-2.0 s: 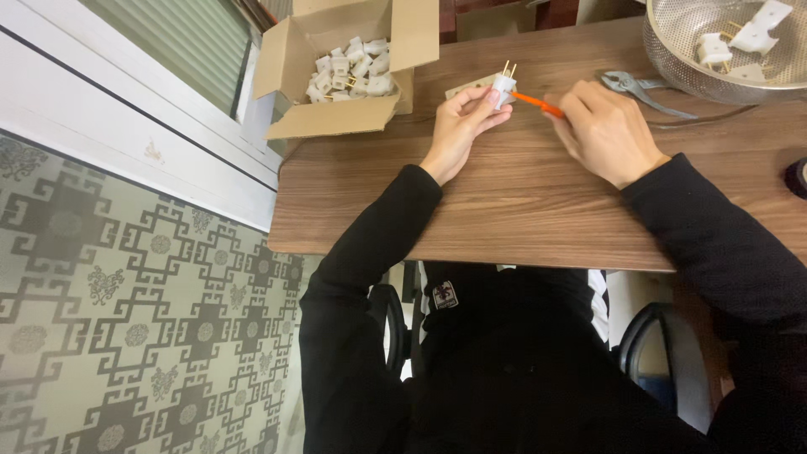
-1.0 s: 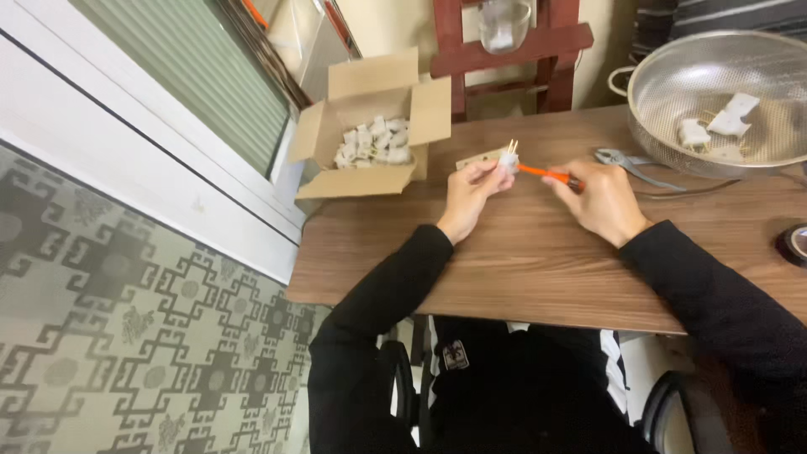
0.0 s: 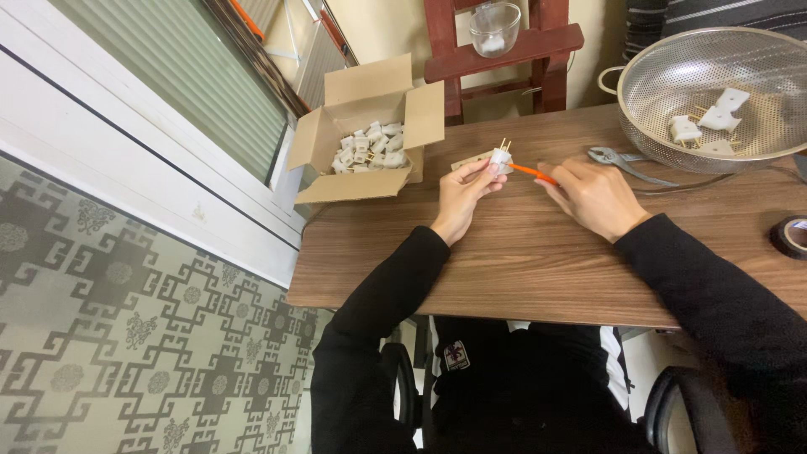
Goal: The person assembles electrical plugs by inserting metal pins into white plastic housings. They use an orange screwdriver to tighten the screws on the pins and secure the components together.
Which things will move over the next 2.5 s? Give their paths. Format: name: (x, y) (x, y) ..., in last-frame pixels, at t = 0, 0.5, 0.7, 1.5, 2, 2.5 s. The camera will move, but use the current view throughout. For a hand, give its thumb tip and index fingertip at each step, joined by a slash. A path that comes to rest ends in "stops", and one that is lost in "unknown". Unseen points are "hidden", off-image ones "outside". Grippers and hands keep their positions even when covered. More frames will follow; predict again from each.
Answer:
orange screwdriver: (545, 178) (540, 178) (544, 179) (547, 181) (548, 173) (553, 195)
right hand: (542, 179)/(555, 183) (542, 182)/(543, 175) (542, 182)/(547, 178) (541, 183)/(543, 177) (543, 180)/(547, 173) (552, 199)/(561, 189)

